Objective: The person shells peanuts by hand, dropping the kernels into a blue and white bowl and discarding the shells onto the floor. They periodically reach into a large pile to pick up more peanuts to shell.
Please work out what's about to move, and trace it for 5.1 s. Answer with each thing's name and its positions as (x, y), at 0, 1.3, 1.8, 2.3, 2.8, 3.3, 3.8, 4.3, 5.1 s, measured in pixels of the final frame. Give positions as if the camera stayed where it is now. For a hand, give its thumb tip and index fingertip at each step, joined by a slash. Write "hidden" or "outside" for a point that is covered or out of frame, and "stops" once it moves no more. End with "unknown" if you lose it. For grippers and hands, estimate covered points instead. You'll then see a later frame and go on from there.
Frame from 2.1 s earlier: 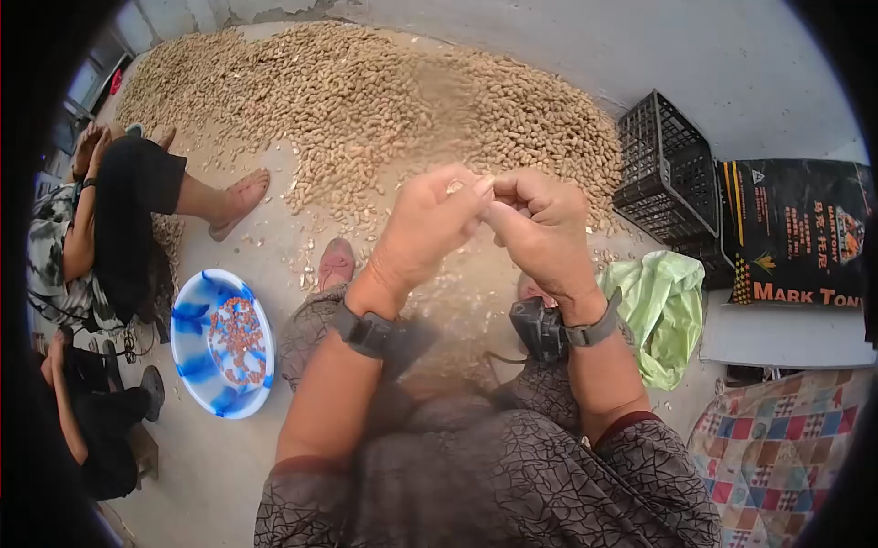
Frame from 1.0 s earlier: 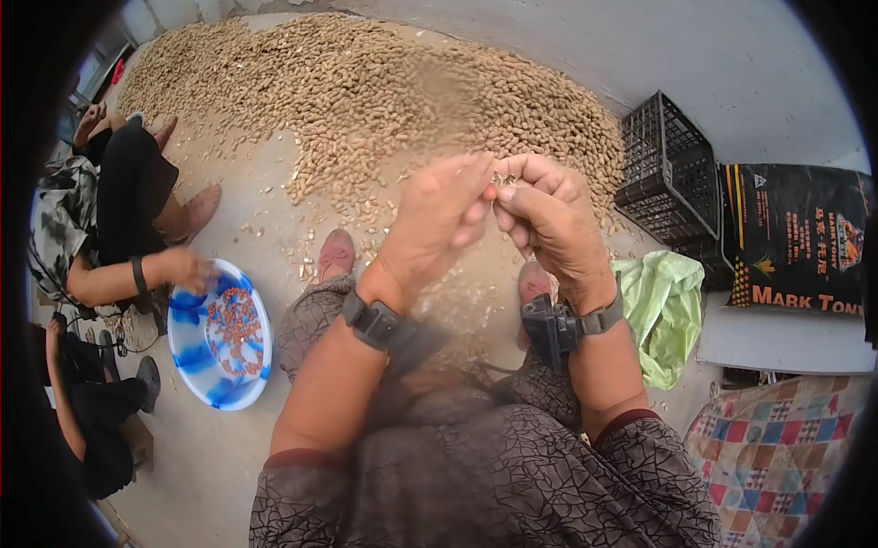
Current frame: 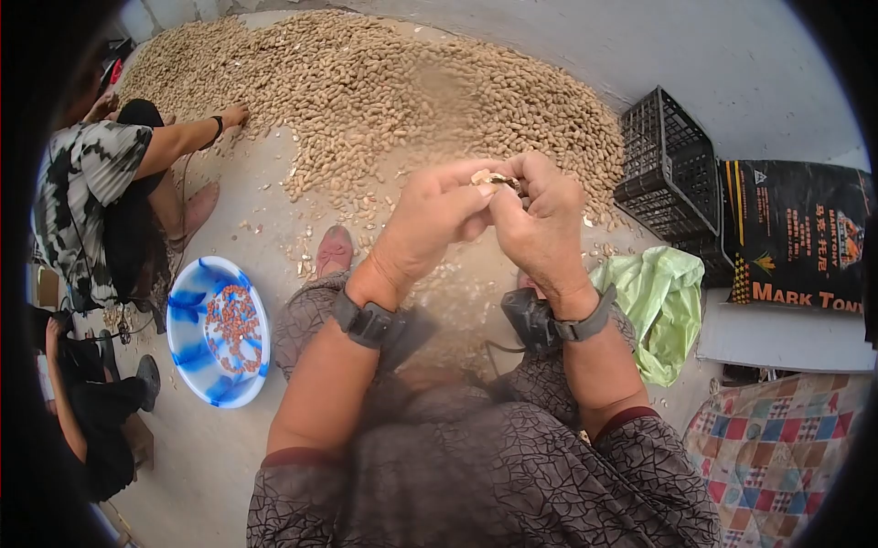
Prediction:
left hand: (487, 192)/(516, 175) (517, 213)/(530, 205) (478, 166)/(493, 184) (495, 173)/(521, 180) (492, 168)/(526, 183) (488, 161)/(521, 176) (481, 157)/(506, 147) (482, 168)/(504, 168) (470, 149)/(502, 146)
right hand: (500, 186)/(502, 182) (516, 148)/(487, 193) (503, 165)/(490, 177) (493, 177)/(477, 169) (497, 177)/(475, 190) (506, 152)/(485, 179) (500, 157)/(494, 173) (492, 166)/(485, 175) (504, 157)/(492, 157)

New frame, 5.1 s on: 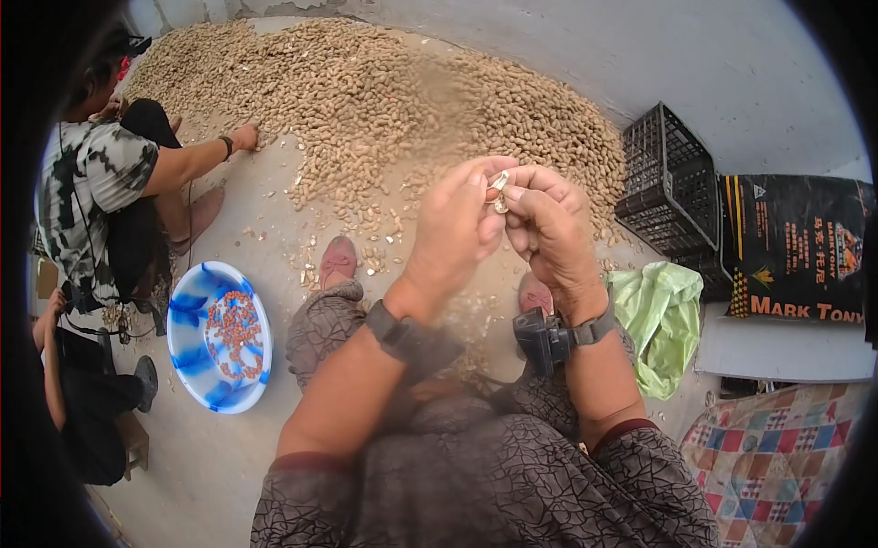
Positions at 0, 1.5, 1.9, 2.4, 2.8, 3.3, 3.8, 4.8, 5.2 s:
peanut in shell: (498, 189) (503, 197) (533, 174) hidden hidden hidden hidden hidden hidden
peanut in shell: hidden hidden hidden hidden (506, 200) (514, 191) (491, 188) hidden hidden
left hand: (481, 171)/(511, 168) (491, 200)/(501, 216) (465, 176)/(483, 186) (532, 228)/(541, 225) (491, 186)/(499, 189) (501, 188)/(514, 171) (477, 169)/(493, 191) (506, 184)/(538, 198) (491, 167)/(526, 195)
right hand: (515, 181)/(503, 180) (514, 209)/(510, 200) (542, 179)/(535, 187) (532, 158)/(496, 204) (525, 178)/(501, 180) (535, 186)/(513, 183) (518, 195)/(509, 193) (513, 192)/(484, 200) (513, 178)/(493, 193)

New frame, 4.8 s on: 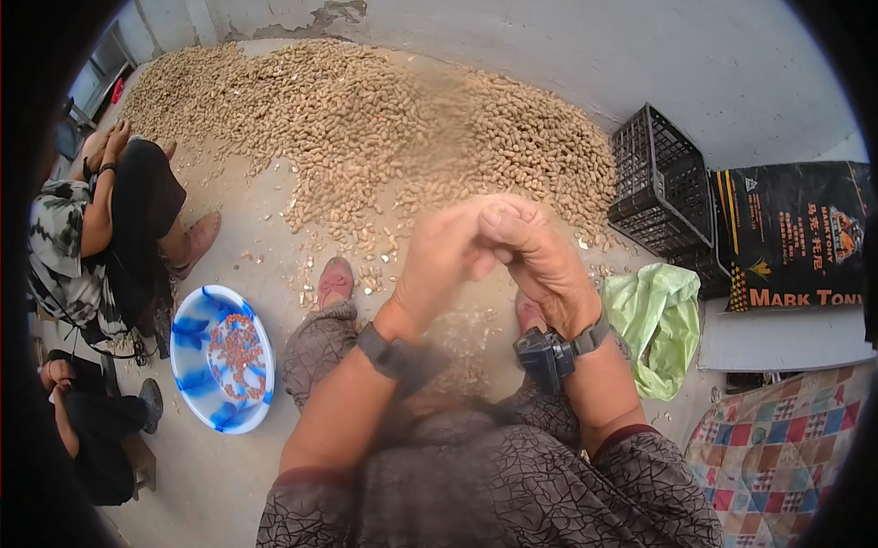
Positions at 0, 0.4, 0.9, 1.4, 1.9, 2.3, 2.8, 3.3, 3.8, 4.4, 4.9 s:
peanut in shell: hidden hidden (494, 204) (484, 203) (475, 201) (470, 200) (475, 197) (496, 224) hidden hidden hidden
left hand: (485, 202)/(517, 214) (469, 187)/(507, 210) (479, 191)/(514, 196) (468, 191)/(494, 190) (471, 193)/(497, 189) (450, 180)/(479, 194) (466, 188)/(481, 216) (480, 226)/(496, 223) (375, 196)/(405, 208) (350, 198)/(373, 208) (366, 215)/(379, 231)
right hand: (491, 210)/(465, 219) (490, 197)/(474, 212) (483, 206)/(467, 218) (484, 196)/(468, 203) (487, 197)/(474, 201) (488, 196)/(480, 206) (479, 214)/(486, 219) (513, 215)/(510, 223) (510, 222)/(518, 232) (502, 246)/(507, 252) (508, 239)/(505, 240)

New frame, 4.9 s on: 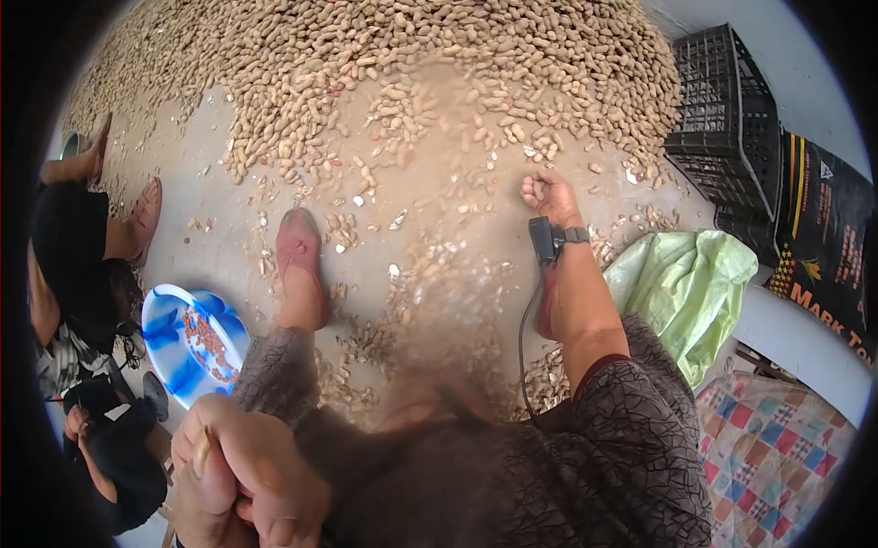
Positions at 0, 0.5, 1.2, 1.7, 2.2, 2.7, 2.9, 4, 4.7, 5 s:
handful of peanuts: (538, 190) (522, 178) (496, 160) (489, 168) (476, 183) outside hidden hidden hidden hidden
peanut in shell: hidden hidden hidden hidden (460, 153) (192, 490) hidden hidden hidden hidden
left hand: (205, 433)/(250, 467) (163, 407)/(201, 444) (237, 494)/(217, 457) (212, 460)/(212, 426) (147, 435)/(197, 491) (133, 426)/(219, 393) unknown
right hand: (536, 172)/(532, 171) (460, 141)/(472, 146) (493, 142)/(486, 146) (473, 138)/(485, 144) (473, 139)/(445, 150) unknown

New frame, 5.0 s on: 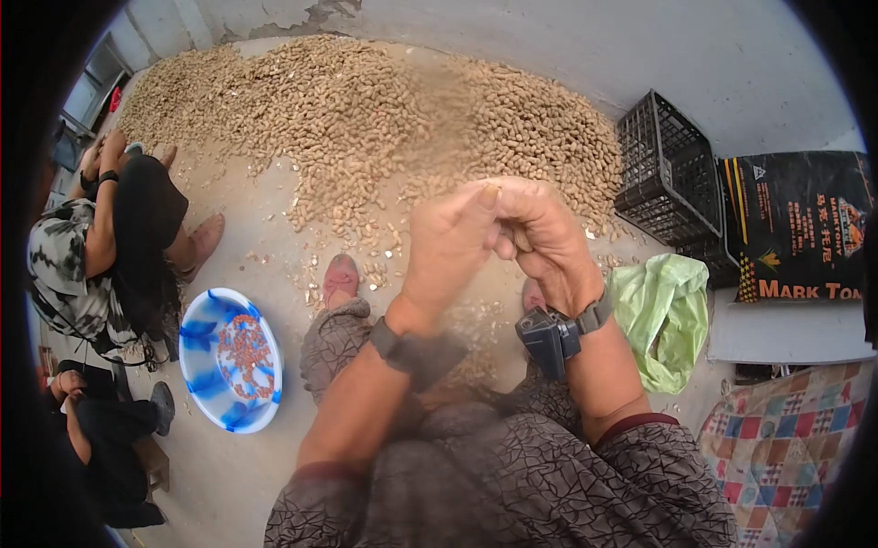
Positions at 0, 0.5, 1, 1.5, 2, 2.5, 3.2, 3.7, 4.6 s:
peanut in shell: hidden hidden hidden (470, 192) (476, 190) (487, 226) hidden hidden hidden
left hand: (493, 182)/(518, 203) (461, 176)/(491, 183) (456, 180)/(478, 180) (443, 172)/(474, 165) (451, 171)/(472, 202) (415, 168)/(436, 193) (516, 224)/(523, 213) (461, 182)/(484, 196) (490, 193)/(518, 221)
right hand: (492, 190)/(478, 210) (490, 175)/(479, 195) (475, 181)/(471, 200) (485, 179)/(469, 183) (482, 199)/(480, 187) (494, 204)/(484, 200) (512, 165)/(485, 209) (484, 194)/(479, 190) (494, 196)/(489, 219)

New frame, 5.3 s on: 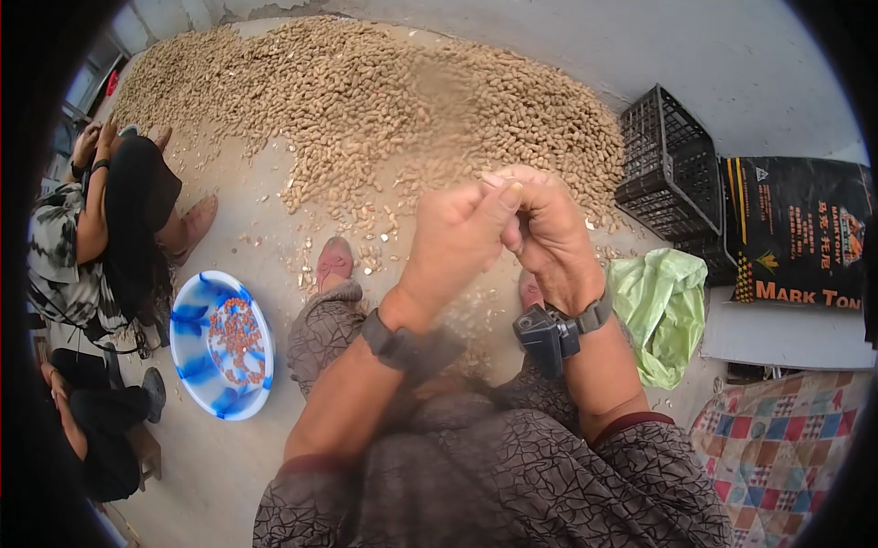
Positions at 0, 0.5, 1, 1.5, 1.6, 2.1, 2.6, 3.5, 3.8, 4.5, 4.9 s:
peanut in shell: (494, 181) (488, 164) (483, 164) (479, 163) (470, 177) (481, 180) (498, 195) (499, 209) (493, 224) hidden hidden
left hand: (511, 190)/(514, 224) (482, 174)/(501, 152) (481, 168)/(506, 159) (469, 178)/(501, 171) (459, 173)/(494, 171) (458, 163)/(477, 188) (458, 173)/(482, 180) (482, 196)/(488, 210) (493, 202)/(495, 223) (465, 188)/(480, 205) (517, 226)/(525, 216)
right hand: (495, 173)/(491, 191) (497, 166)/(486, 192) (496, 158)/(488, 187) (483, 173)/(476, 190) (481, 175)/(472, 187) (502, 169)/(491, 179) (516, 172)/(496, 186) (506, 187)/(499, 186) (499, 201)/(494, 195) (535, 166)/(507, 197) (527, 154)/(484, 201)

